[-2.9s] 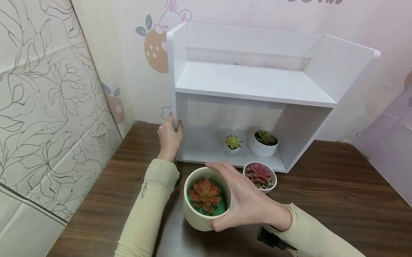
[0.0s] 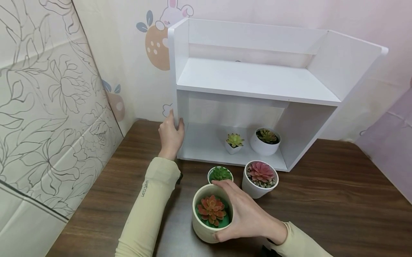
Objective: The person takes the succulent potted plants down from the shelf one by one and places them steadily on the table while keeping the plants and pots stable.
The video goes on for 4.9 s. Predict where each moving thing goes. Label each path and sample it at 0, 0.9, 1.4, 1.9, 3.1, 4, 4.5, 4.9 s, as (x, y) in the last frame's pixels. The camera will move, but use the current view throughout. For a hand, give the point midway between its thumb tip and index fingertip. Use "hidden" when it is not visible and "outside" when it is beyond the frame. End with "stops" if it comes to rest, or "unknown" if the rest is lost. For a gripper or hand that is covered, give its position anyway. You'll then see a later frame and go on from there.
right hand: (218, 208) (220, 208) (220, 208) (220, 208) (227, 206) (234, 183) (240, 163) (243, 152)

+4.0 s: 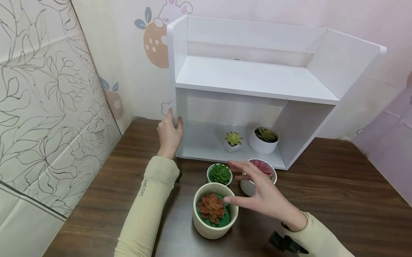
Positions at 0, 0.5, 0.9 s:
right hand: (233, 181) (239, 162) (242, 151)

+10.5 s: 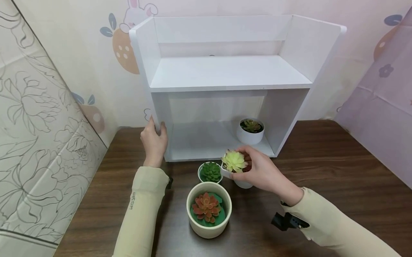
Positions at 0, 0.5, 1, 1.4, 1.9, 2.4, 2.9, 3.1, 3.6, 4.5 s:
yellow-green succulent in small square white pot: (234, 164) (238, 171) (241, 178) (245, 185) (245, 192) (243, 197) (244, 200) stops
right hand: (238, 164) (243, 170) (248, 179) (251, 185) (252, 193) (250, 198) (251, 201) stops

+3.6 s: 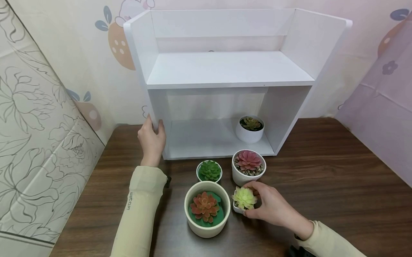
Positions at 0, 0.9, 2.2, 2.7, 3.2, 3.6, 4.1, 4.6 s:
right hand: (250, 203) (250, 203) (281, 187) (283, 166) (281, 151) (275, 145) (270, 141) (267, 138)

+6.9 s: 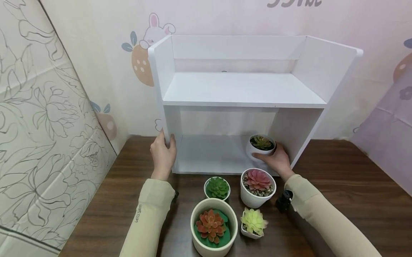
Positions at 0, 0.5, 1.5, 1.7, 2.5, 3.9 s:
olive-green succulent in round white bowl pot: (261, 148) (262, 148) (271, 148) (274, 149) (288, 160) (299, 186)
right hand: (271, 149) (272, 150) (283, 151) (286, 153) (302, 163) (313, 189)

